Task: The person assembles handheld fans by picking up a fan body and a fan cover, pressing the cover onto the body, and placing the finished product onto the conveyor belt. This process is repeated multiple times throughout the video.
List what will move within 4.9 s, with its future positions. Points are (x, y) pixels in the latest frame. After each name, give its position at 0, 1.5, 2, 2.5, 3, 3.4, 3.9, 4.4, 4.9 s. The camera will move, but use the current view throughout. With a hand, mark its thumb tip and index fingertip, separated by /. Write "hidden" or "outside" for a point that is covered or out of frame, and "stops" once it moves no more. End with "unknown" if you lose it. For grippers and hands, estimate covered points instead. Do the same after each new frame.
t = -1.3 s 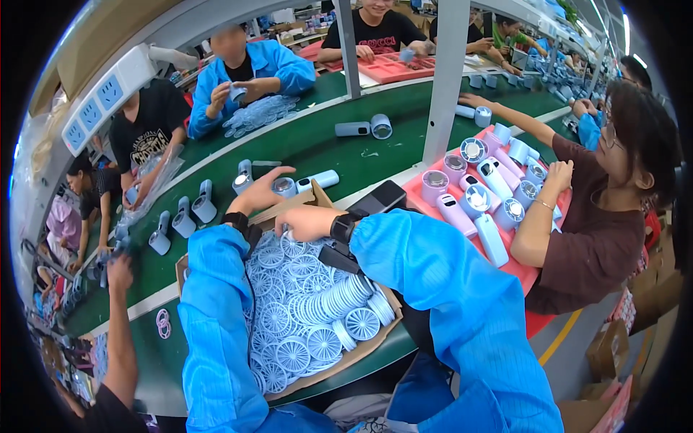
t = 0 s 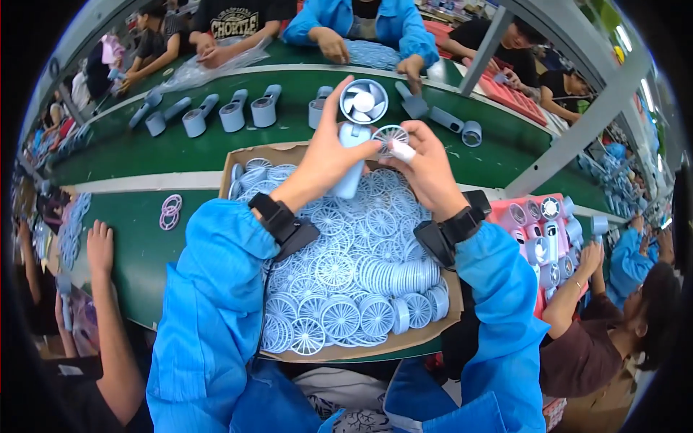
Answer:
light blue handheld fan body: (355, 130) (376, 136) (376, 138) (376, 150) (372, 157) (365, 160) (498, 134) stops
round blue spoked fan cover: (391, 142) (392, 120) (390, 122) (387, 119) (390, 131) (381, 133) (509, 142) stops
left hand: (382, 145)/(353, 82) (389, 154)/(368, 94) (383, 153)/(367, 94) (390, 158)/(375, 104) (382, 137)/(387, 107) (382, 147)/(374, 117) (356, 144)/(356, 131) (357, 178)/(358, 175) (356, 190)/(360, 180)
right hand: (393, 140)/(393, 131) (383, 145)/(388, 117) (389, 148)/(385, 119) (394, 134)/(382, 110) (399, 132)/(393, 107) (394, 136)/(382, 130) (428, 129)/(417, 125) (374, 211)/(366, 181) (377, 212)/(370, 183)

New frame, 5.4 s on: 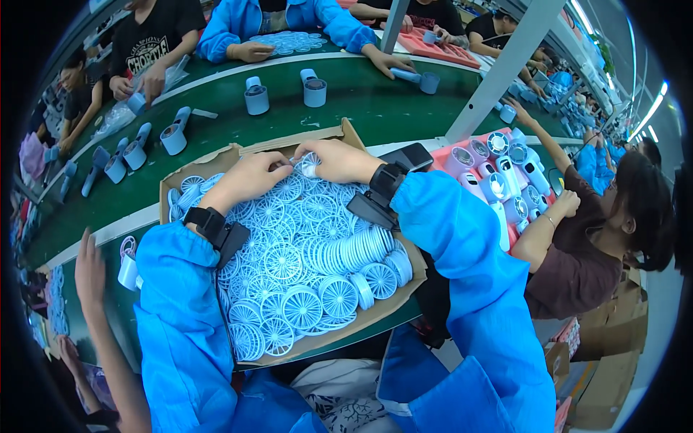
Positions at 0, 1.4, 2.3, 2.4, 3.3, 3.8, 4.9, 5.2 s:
light blue handheld fan body: (131, 275) (120, 234) (243, 145) (242, 149) (270, 153) (277, 151) (231, 148) (237, 150)
round blue spoked fan cover: (309, 166) (322, 149) (301, 132) (302, 136) (287, 119) (291, 112) (285, 123) (290, 121)
left hand: (288, 170)/(288, 167) (133, 229)/(102, 205) (283, 137)/(221, 83) (283, 139)/(223, 84) (293, 149)/(259, 101) (304, 144)/(274, 105) (272, 132)/(205, 98) (274, 130)/(209, 97)
right hand: (305, 174)/(298, 158) (326, 129)/(313, 124) (313, 121)/(291, 118) (316, 122)/(290, 122) (291, 144)/(279, 116) (300, 127)/(282, 102) (295, 138)/(283, 110) (293, 146)/(279, 112)

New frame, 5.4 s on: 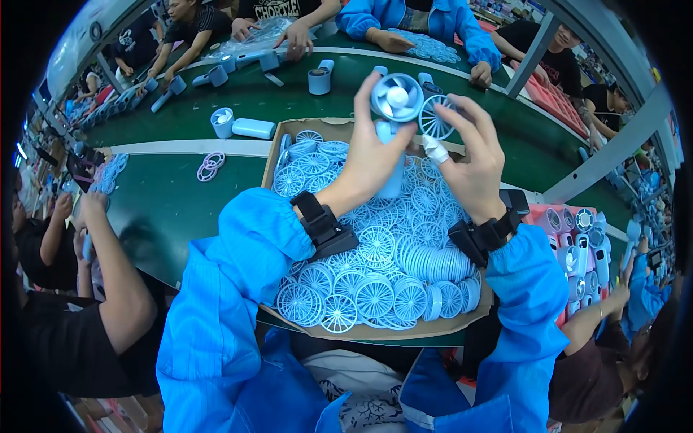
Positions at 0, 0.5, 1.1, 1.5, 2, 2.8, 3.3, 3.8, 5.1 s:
light blue handheld fan body: (392, 128) (409, 139) (427, 139) (446, 153) (472, 118) (411, 92) stops
round blue spoked fan cover: (437, 117) (429, 119) (425, 115) (430, 125) (437, 119) (472, 122) hidden hidden hidden
light blue handheld fan body: (239, 127) (239, 127) (239, 127) (239, 127) (239, 127) (222, 112) (373, 77) (423, 116) (423, 137)
round blue spoked fan cover: hidden hidden hidden hidden hidden (410, 170) (440, 117) (451, 120) (436, 118)
left hand: (416, 130)/(379, 77) (424, 151)/(403, 90) (431, 144)/(416, 92) (426, 128)/(424, 92) (294, 86)/(301, 82) (234, 109)/(194, 105) (409, 81)/(353, 34) (436, 123)/(379, 45) (428, 151)/(408, 84)
right hand: (429, 143)/(439, 107) (427, 146)/(429, 114) (434, 132)/(442, 94) (446, 123)/(435, 96) (443, 131)/(430, 123) (416, 179)/(410, 165) (450, 118)/(445, 108) (459, 121)/(446, 108) (431, 147)/(435, 117)

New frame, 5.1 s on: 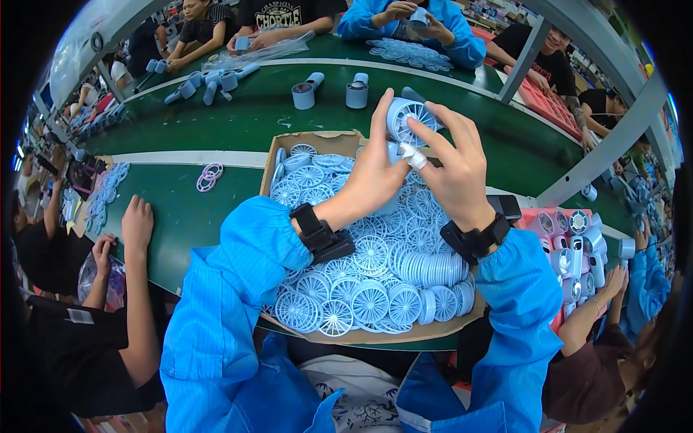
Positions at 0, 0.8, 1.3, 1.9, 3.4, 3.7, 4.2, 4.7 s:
light blue handheld fan body: (397, 143) (391, 150) (391, 153) (401, 157) (359, 120) stops
round blue spoked fan cover: (415, 123) (411, 125) (409, 126) (421, 128) (340, 116) stops
round blue spoked fan cover: hidden hidden hidden hidden (404, 181) (402, 170) (395, 161) (404, 159)
left hand: (411, 156)/(389, 90) (411, 155)/(393, 95) (415, 160)/(394, 100) (411, 130)/(410, 99) (402, 181)/(409, 176) (399, 167)/(401, 162) (395, 163)/(379, 162) (407, 162)/(397, 155)
right hand: (413, 152)/(414, 122) (416, 151)/(413, 122) (416, 152)/(412, 124) (435, 130)/(425, 109) (403, 212)/(406, 198) (407, 172)/(409, 165) (403, 165)/(402, 149) (410, 165)/(406, 154)

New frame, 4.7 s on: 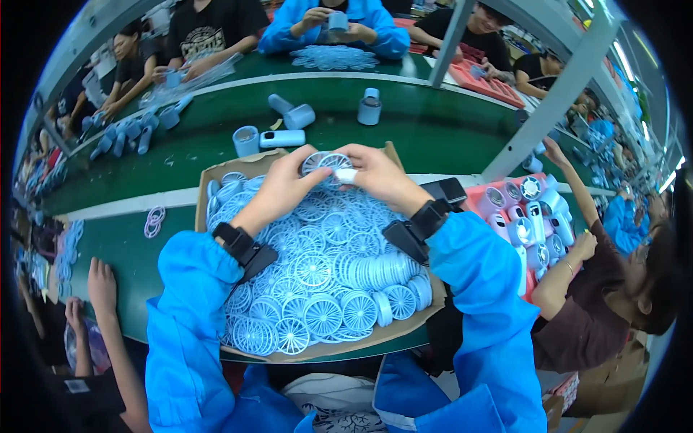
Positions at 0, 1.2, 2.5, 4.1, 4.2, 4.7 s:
light blue handheld fan body: hidden hidden (331, 124) (283, 132) (289, 150) (282, 146)
round blue spoked fan cover: (327, 168) (337, 148) (334, 175) (339, 140) (339, 139) (320, 138)
left hand: (329, 171)/(319, 165) (326, 162)/(325, 157) (327, 171)/(328, 175) (305, 134)/(258, 91) (313, 141)/(260, 89) (309, 138)/(267, 100)
right hand: (334, 172)/(328, 162) (353, 146)/(346, 139) (337, 175)/(333, 167) (342, 142)/(340, 128) (343, 142)/(340, 128) (334, 153)/(329, 123)

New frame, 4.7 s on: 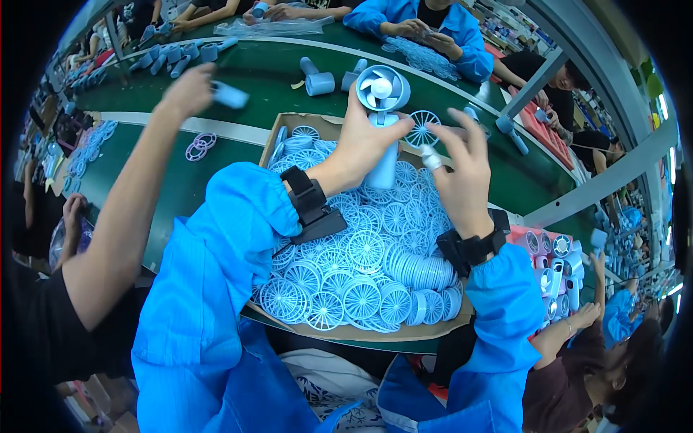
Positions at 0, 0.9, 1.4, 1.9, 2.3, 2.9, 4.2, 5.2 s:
light blue handheld fan body: (382, 119) (405, 154) (405, 158) (424, 154) (419, 155) (406, 147) (445, 123) (445, 123)
round blue spoked fan cover: (423, 129) (425, 133) (423, 133) (446, 128) (446, 139) (424, 118) (463, 128) (463, 128)
left hand: (415, 124)/(383, 70) (416, 158)/(415, 104) (420, 159)/(413, 110) (425, 142)/(422, 105) (426, 158)/(422, 111) (412, 139)/(394, 110) (393, 194)/(394, 195) (395, 204)/(403, 203)
right hand: (429, 149)/(439, 119) (427, 161)/(427, 130) (426, 158)/(423, 133) (438, 144)/(444, 111) (444, 140)/(434, 119) (422, 151)/(409, 146) (389, 213)/(393, 196) (391, 211)/(400, 201)

